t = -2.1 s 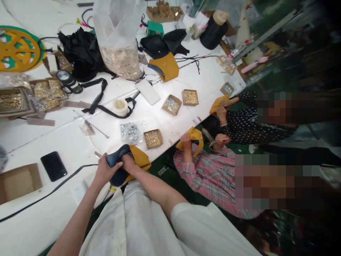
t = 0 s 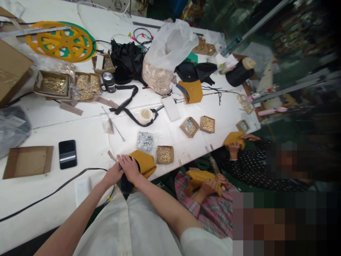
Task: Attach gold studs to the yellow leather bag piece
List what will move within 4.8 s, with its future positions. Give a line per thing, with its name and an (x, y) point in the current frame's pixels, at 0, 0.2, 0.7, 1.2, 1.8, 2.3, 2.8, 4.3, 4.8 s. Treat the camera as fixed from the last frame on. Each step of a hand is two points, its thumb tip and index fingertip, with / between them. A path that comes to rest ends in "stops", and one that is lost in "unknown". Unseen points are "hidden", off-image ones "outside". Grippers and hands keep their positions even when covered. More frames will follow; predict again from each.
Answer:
yellow leather bag piece with blue lining: (136, 169) (139, 173) (142, 180) (160, 208) (163, 184) stops
left hand: (124, 167)/(124, 163) (126, 173)/(125, 168) (134, 170)/(136, 166) (151, 202)/(164, 192) (159, 176)/(158, 171) (169, 150)/(169, 151) unknown
right hand: (123, 165)/(119, 156) (128, 169)/(127, 164) (148, 162)/(149, 166) (166, 188)/(164, 182) (165, 170)/(164, 172) (167, 170)/(165, 174) (167, 172)/(166, 174) stops

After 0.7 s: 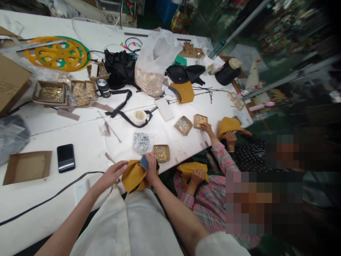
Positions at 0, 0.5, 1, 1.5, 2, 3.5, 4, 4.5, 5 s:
yellow leather bag piece with blue lining: (136, 176) (152, 197) (157, 179) (158, 179) (158, 178) (160, 178) (159, 179) (165, 180) (168, 185)
left hand: (128, 165)/(130, 163) (143, 192)/(155, 182) (152, 170)/(152, 166) (163, 148)/(163, 148) unknown
right hand: (142, 159)/(143, 163) (158, 179)/(155, 173) (159, 166)/(159, 168) (162, 166)/(160, 170) (161, 168)/(161, 170) (162, 169)/(162, 169) (160, 169)/(161, 171) (169, 170)/(167, 170) (173, 174)/(170, 173)

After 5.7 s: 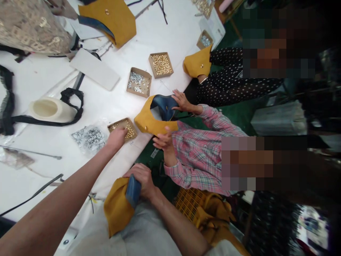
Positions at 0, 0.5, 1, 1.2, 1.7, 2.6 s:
yellow leather bag piece with blue lining: (120, 203) (123, 199) (124, 197) (125, 198) (105, 228) outside
small gold stud: hidden hidden (125, 136) (120, 161) (103, 190) (58, 242)
left hand: (126, 134)/(127, 136) (127, 131)/(128, 133) (126, 138)/(124, 135) (120, 162)/(119, 159) (99, 197)/(103, 188) outside/(62, 229)
right hand: (127, 179)/(124, 178) (128, 177)/(125, 176) (130, 174)/(126, 174) (131, 175)/(126, 174) (110, 201)/(106, 200) outside

